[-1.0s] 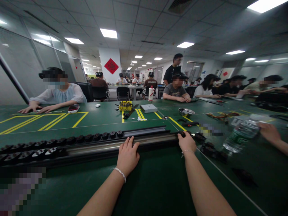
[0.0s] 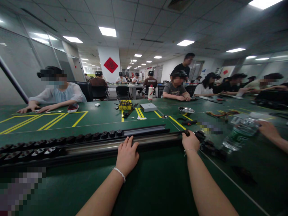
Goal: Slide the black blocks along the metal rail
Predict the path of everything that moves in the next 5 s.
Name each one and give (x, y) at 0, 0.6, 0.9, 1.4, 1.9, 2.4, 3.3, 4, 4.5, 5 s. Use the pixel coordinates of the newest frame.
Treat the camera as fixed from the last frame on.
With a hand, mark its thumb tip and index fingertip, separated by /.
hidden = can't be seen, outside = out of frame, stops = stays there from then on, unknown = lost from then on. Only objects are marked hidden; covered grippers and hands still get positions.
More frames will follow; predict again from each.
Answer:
black plastic block: (187, 133) (188, 133) (191, 133) (195, 137) hidden hidden hidden hidden hidden hidden
black plastic block: (60, 150) (60, 150) (60, 150) (60, 150) (60, 150) (60, 150) (60, 150) (60, 150) (60, 150) (69, 148)
left hand: (136, 152)/(138, 144) (136, 152)/(139, 145) (136, 152)/(139, 145) (136, 152)/(139, 144) (136, 153)/(139, 142) (127, 150)/(124, 138) (74, 149)/(62, 144) (74, 150)/(64, 146) (74, 150)/(66, 146) (74, 150)/(68, 149)
right hand: (183, 133)/(187, 132) (184, 133)/(188, 131) (188, 134)/(191, 133) (193, 139)/(197, 137) unknown

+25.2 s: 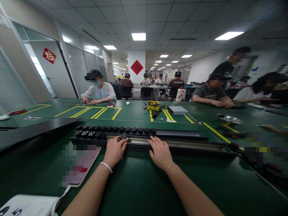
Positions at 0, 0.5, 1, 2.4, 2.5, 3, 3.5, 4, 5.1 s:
left hand: (125, 142)/(127, 139) (125, 143)/(127, 139) (125, 142)/(127, 139) (127, 149)/(130, 140) (127, 149)/(129, 140) (128, 149)/(129, 140) stops

